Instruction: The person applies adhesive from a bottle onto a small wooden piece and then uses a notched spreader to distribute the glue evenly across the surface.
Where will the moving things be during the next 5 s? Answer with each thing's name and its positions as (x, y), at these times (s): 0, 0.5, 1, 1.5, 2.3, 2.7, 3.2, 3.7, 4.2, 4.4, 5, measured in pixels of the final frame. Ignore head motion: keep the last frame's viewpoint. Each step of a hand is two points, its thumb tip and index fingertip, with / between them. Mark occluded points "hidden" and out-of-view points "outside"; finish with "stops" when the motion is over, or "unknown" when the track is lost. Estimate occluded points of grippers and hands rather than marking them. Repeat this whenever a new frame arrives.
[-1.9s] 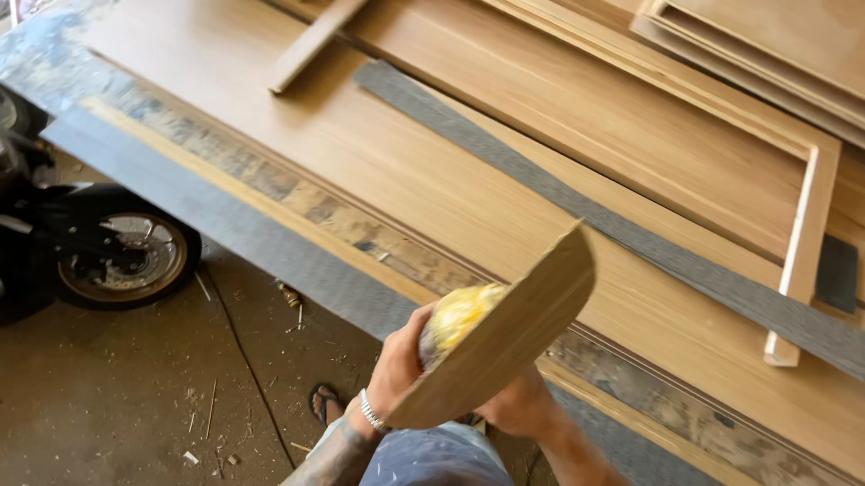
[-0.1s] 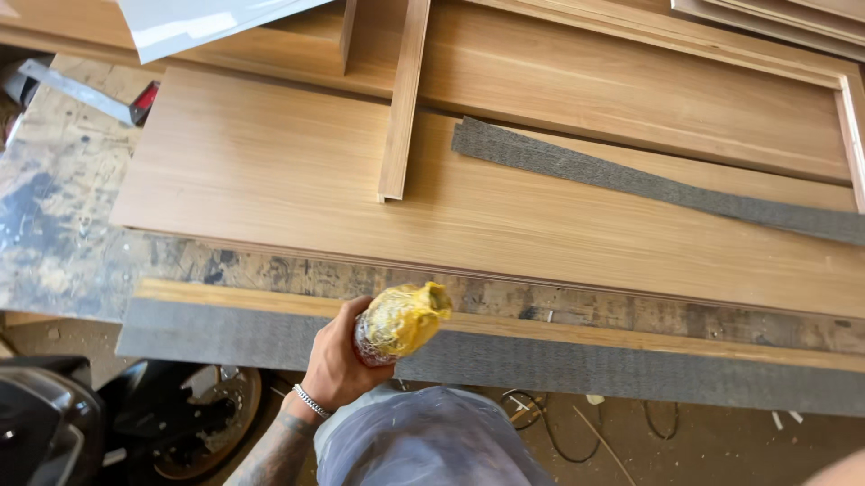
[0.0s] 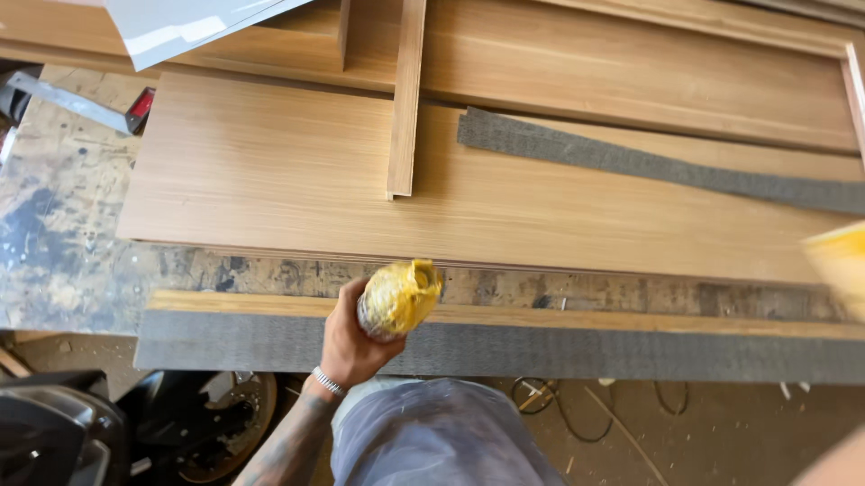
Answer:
orange glue bottle with yellow crusted top: (395, 302) (455, 181) (448, 196) (443, 200) (466, 226) stops
wooden notched glue spreader: (841, 263) (564, 321) (548, 348) (533, 394) (543, 466) outside outside outside outside outside outside
left hand: (402, 337)/(370, 282) (471, 224)/(442, 168) (460, 237)/(433, 186) (448, 247)/(415, 190) (537, 440)/(529, 439) (552, 484)/(544, 478) outside outside outside outside outside
right hand: (790, 292)/(805, 283) (589, 358)/(597, 342) (544, 382)/(577, 354) (525, 424)/(555, 395) (560, 471)/(576, 440) outside outside outside outside outside outside

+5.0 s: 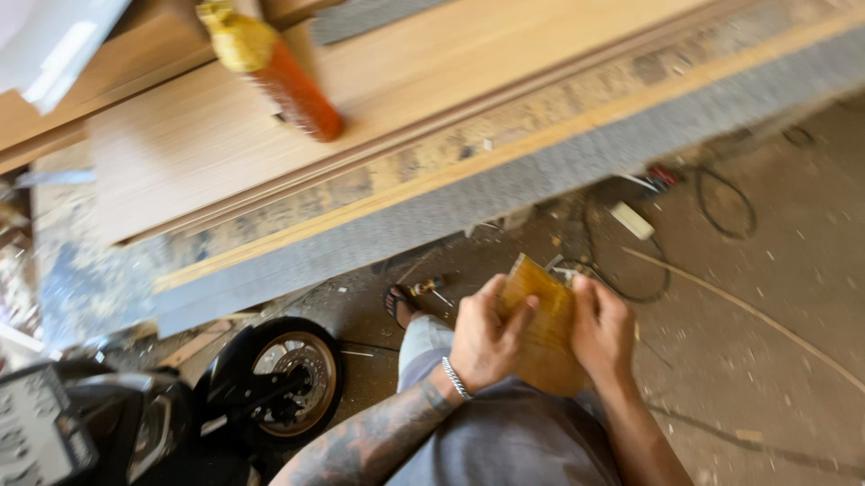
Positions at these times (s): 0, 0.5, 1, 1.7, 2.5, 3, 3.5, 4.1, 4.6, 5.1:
wooden notched glue spreader: (541, 327) (509, 322) (518, 318) (529, 259) (563, 292) (562, 279) (549, 282) (529, 293) (517, 301) (531, 298)
left hand: (531, 300)/(518, 303) (482, 294)/(473, 309) (497, 295)/(487, 304) (463, 241)/(471, 239) (531, 287)/(523, 284) (528, 259)/(519, 257) (516, 240)/(498, 276) (512, 270)/(492, 288) (502, 264)/(468, 295) (511, 283)/(497, 291)
right hand: (582, 283)/(572, 302) (533, 276)/(533, 283) (569, 265)/(549, 284) (624, 303)/(608, 327) (570, 276)/(592, 256) (579, 271)/(607, 263) (562, 280)/(593, 260) (544, 287)/(573, 258) (532, 300)/(562, 273) (542, 289)/(571, 258)

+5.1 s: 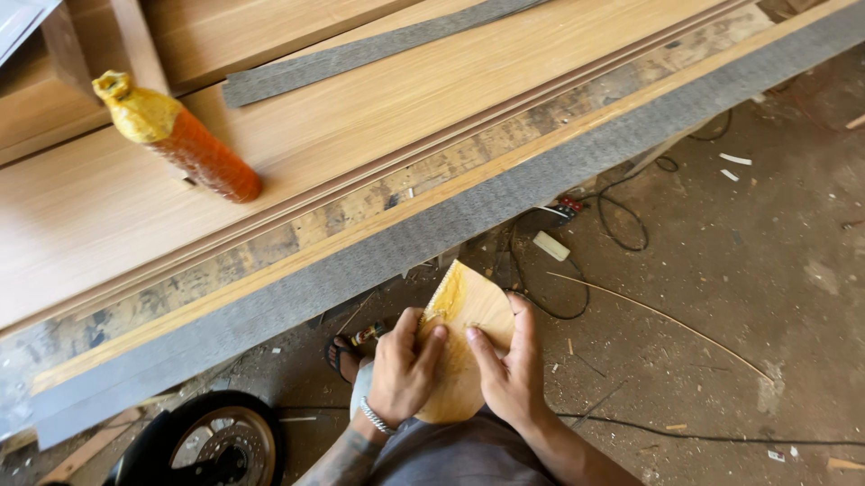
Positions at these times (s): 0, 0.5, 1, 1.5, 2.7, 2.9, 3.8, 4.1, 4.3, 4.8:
wooden notched glue spreader: (462, 340) (453, 344) (451, 340) (448, 336) (452, 343) (449, 354) (456, 377) (461, 385) (457, 379) (451, 328)
left hand: (442, 328)/(430, 337) (441, 303)/(404, 345) (431, 316)/(405, 348) (432, 333)/(420, 323) (414, 305)/(414, 326) (412, 303)/(398, 343) (444, 367)/(440, 343) (461, 364)/(446, 351) (453, 352)/(426, 362) (405, 327)/(404, 343)
right hand: (471, 331)/(493, 297) (468, 345)/(499, 307) (468, 341)/(493, 310) (461, 338)/(482, 302) (470, 357)/(496, 321) (468, 367)/(494, 328) (472, 351)/(482, 313) (488, 328)/(481, 334) (510, 323)/(496, 335) (545, 314)/(557, 293)

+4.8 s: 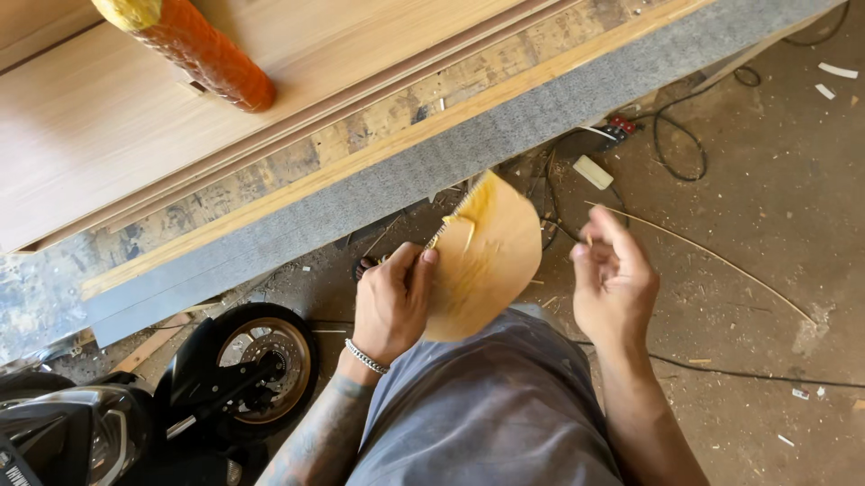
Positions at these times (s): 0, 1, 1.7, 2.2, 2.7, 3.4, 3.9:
wooden notched glue spreader: (480, 259) (516, 249) (486, 262) (500, 265) (483, 268) stops
left hand: (430, 256)/(428, 272) (489, 279)/(481, 266) (460, 245)/(452, 248) (475, 246)/(469, 236) (448, 224)/(447, 250) (448, 227)/(440, 230) (462, 232)/(447, 226)
right hand: (587, 248)/(604, 226) (507, 248)/(572, 207) (498, 284)/(556, 231) (512, 275)/(574, 233) (479, 296)/(552, 259) (485, 285)/(553, 244) (490, 273)/(556, 232)

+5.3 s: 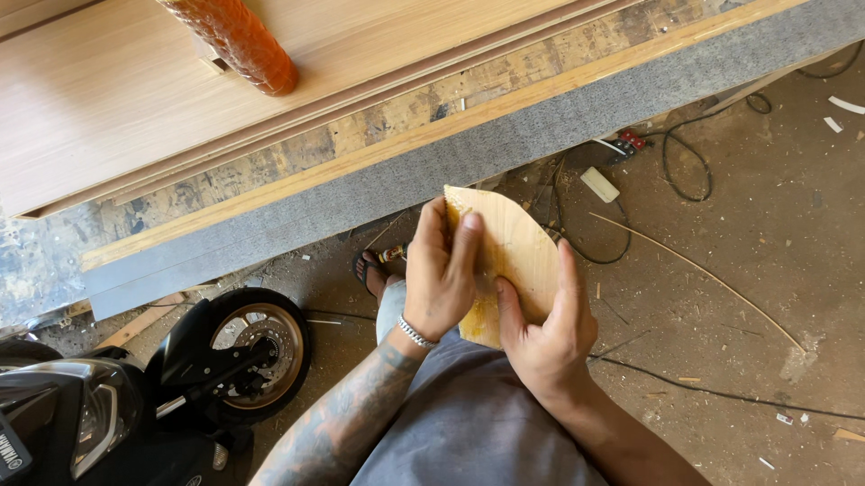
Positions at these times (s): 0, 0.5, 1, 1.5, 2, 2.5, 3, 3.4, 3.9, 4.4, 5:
wooden notched glue spreader: (497, 265) (472, 268) (479, 267) (512, 252) (489, 268) (474, 274) (468, 277) (461, 273) (461, 269) (468, 267) (470, 275)
left hand: (468, 214)/(467, 210) (418, 193)/(426, 241) (428, 198)/(441, 237) (471, 219)/(474, 202) (433, 195)/(429, 245) (442, 199)/(429, 247) (463, 212)/(457, 194) (433, 185)/(437, 222) (437, 181)/(439, 224) (431, 186)/(448, 163) (441, 170)/(440, 209)
right hand: (501, 283)/(566, 251) (473, 301)/(519, 274) (472, 298)/(526, 268) (519, 259)/(581, 226) (476, 313)/(471, 283) (458, 324)/(452, 299) (472, 304)/(464, 286) (465, 296)/(467, 294) (459, 301)/(474, 291) (474, 289)/(470, 277) (470, 300)/(460, 288)

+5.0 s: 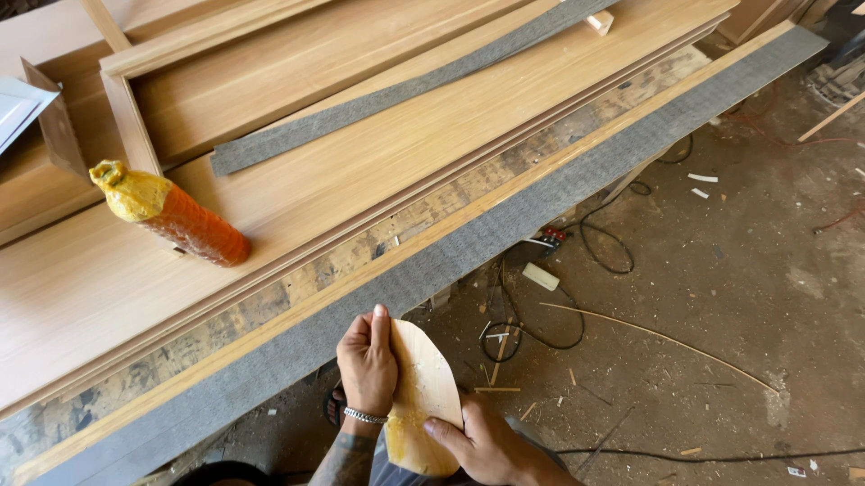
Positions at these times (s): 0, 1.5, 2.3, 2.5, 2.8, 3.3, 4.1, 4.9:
wooden notched glue spreader: (422, 397) (449, 437) (437, 423) (447, 409) (458, 424) (458, 427) (464, 425) (463, 419)
left hand: (378, 308)/(384, 341) (456, 411)/(444, 372) (449, 395)/(436, 378) (455, 386)/(444, 366) (476, 404)/(461, 389) (472, 406)/(454, 391) (484, 408)/(466, 399) (481, 402)/(463, 391)
right hand: (425, 422)/(417, 412) (508, 342)/(497, 366) (546, 344)/(558, 308) (469, 363)/(482, 339) (486, 342)/(492, 380) (474, 362)/(481, 358) (505, 342)/(504, 375) (504, 341)/(498, 374)

